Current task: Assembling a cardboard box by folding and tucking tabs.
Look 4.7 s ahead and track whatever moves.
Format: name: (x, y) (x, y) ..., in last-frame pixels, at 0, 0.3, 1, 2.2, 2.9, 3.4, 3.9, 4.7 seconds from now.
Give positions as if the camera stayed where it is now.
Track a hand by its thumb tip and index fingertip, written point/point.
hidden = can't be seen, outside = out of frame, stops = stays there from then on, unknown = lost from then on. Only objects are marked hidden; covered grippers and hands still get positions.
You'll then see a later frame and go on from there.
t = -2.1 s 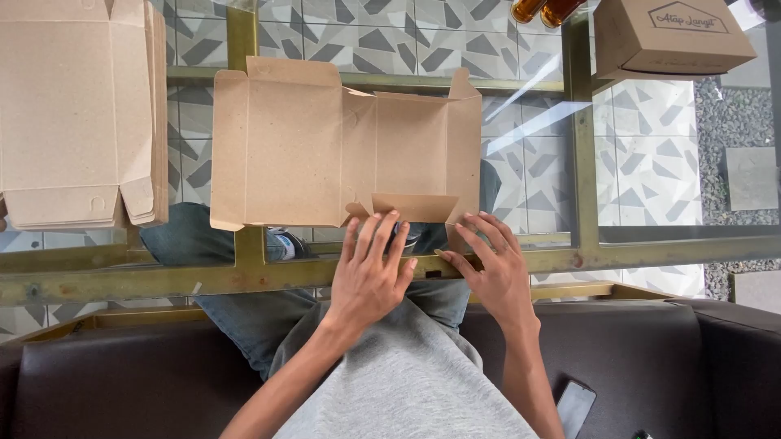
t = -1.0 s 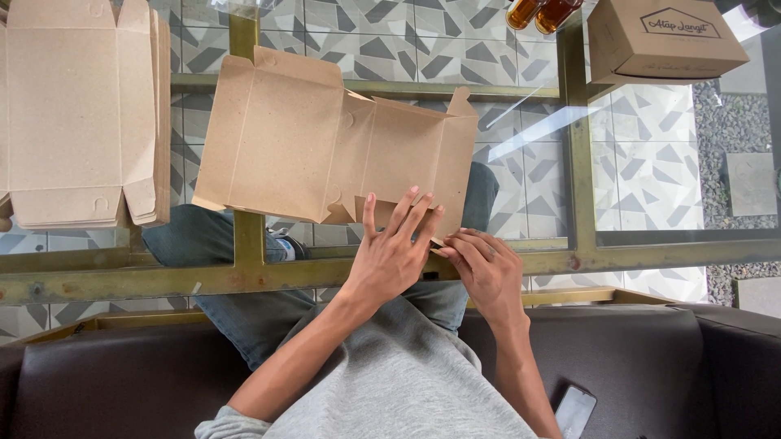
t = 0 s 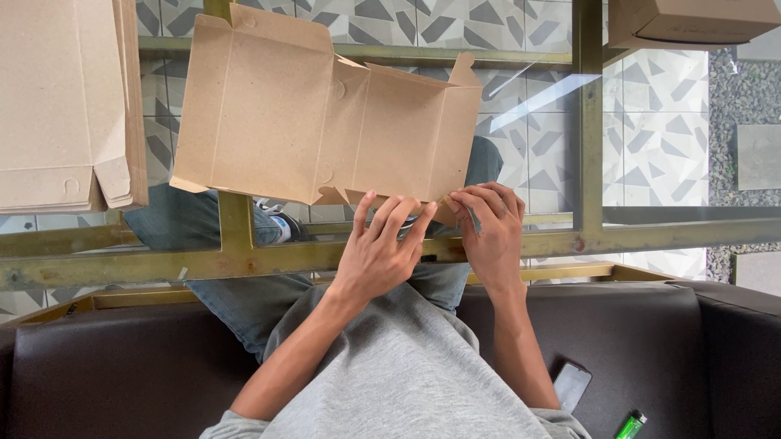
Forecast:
left hand: (418, 232)/(431, 206) (421, 242)/(429, 215) (430, 243)/(432, 215) (445, 200)/(442, 172) stops
right hand: (454, 201)/(453, 192) (443, 209)/(449, 196) (450, 215)/(453, 201) (424, 246)/(429, 219) (435, 230)/(437, 222) (430, 231)/(434, 220) (436, 231)/(438, 221) (451, 240)/(448, 229)

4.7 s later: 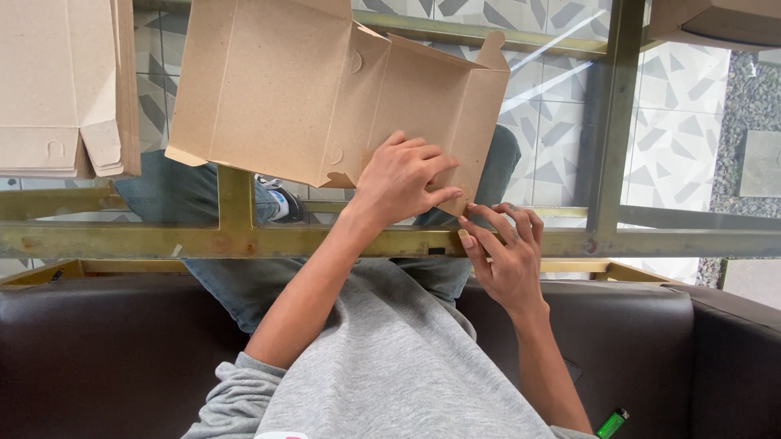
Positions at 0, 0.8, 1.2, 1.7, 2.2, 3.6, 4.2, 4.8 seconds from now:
right hand: (462, 236)/(459, 224) (464, 233)/(459, 222) (465, 233)/(460, 224) (460, 230)/(454, 218) (449, 231)/(449, 213) (455, 250)/(458, 214) (441, 251)/(449, 219) (448, 254)/(457, 224)

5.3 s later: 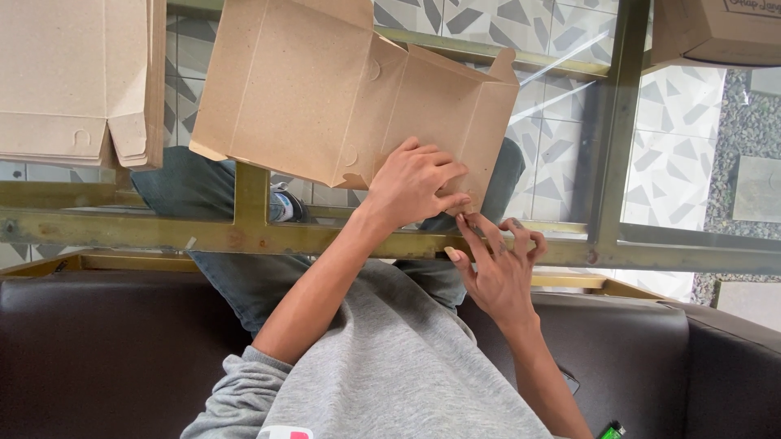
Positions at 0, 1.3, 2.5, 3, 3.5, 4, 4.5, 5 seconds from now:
unfolded brown cardboard box blank: (356, 106) (355, 106) (356, 107) (356, 107) (354, 91) (354, 77) (350, 73) (353, 71)
left hand: (465, 198)/(465, 175) (467, 198)/(465, 174) (468, 198)/(466, 173) (465, 199)/(462, 173) (454, 181)/(444, 148) (466, 114)/(448, 113) (474, 80)/(453, 85) (475, 80)/(462, 90)
right hand: (449, 251)/(458, 221) (454, 248)/(460, 223) (449, 242)/(455, 217) (457, 253)/(463, 225) (510, 108)/(534, 70) (492, 91)/(525, 32) (495, 91)/(499, 81) (492, 90)/(500, 74)

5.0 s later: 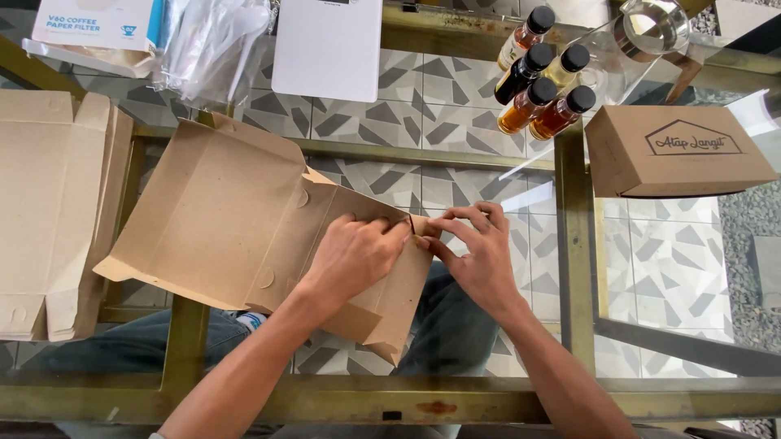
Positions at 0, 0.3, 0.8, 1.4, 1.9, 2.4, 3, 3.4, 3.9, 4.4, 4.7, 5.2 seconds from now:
left hand: (402, 237)/(393, 243) (402, 250)/(399, 236) (402, 305)/(397, 295) (417, 268)/(416, 246) stops
right hand: (428, 238)/(432, 224) (429, 236)/(430, 225) (426, 235)/(426, 227) (426, 240)/(420, 226) (429, 238)/(419, 228) (436, 237)/(423, 228) (434, 235)/(417, 221) (449, 233)/(428, 230) (460, 226)/(437, 225) (459, 228)/(444, 229) (459, 227)/(438, 227) (445, 228)/(428, 228)

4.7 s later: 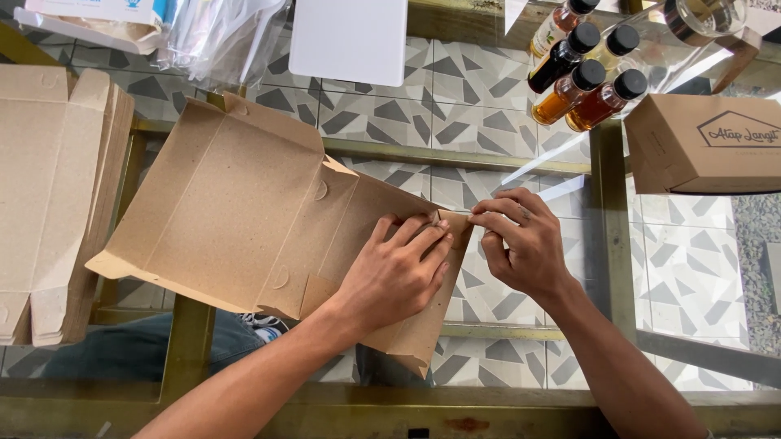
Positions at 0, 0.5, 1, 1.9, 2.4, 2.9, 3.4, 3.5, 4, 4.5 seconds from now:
right hand: (494, 222)/(470, 222) (478, 224)/(460, 224) (461, 229)/(450, 218) (460, 229)/(447, 215) (457, 233)/(444, 214) (455, 232)/(443, 215) (469, 224)/(455, 227) (481, 221)/(460, 227) (500, 216)/(472, 222) (496, 218)/(474, 225)

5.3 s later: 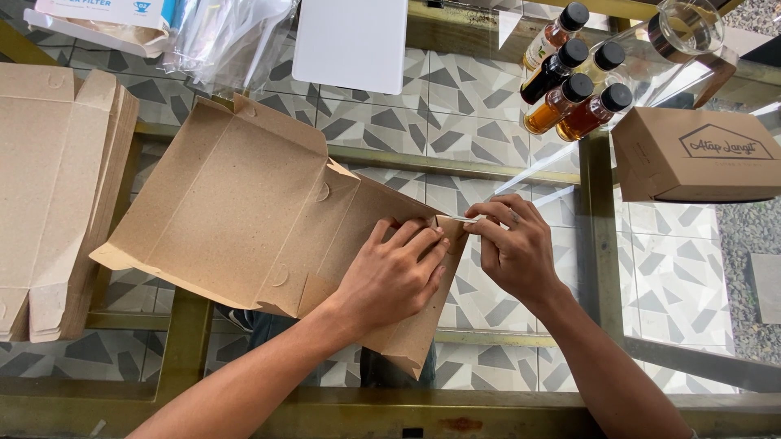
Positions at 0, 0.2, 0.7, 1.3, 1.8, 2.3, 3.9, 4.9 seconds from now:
left hand: (439, 267)/(446, 247) (439, 268)/(446, 248) (439, 267)/(446, 247) (441, 267)/(446, 247) (442, 268)/(444, 249) (441, 268)/(446, 248) (261, 147)/(280, 137) unknown
right hand: (483, 221)/(465, 229) (484, 220)/(466, 228) (482, 219)/(465, 228) (472, 224)/(453, 224) (468, 226)/(442, 222) (475, 222)/(453, 229) (451, 234)/(448, 226) (448, 233)/(446, 224)

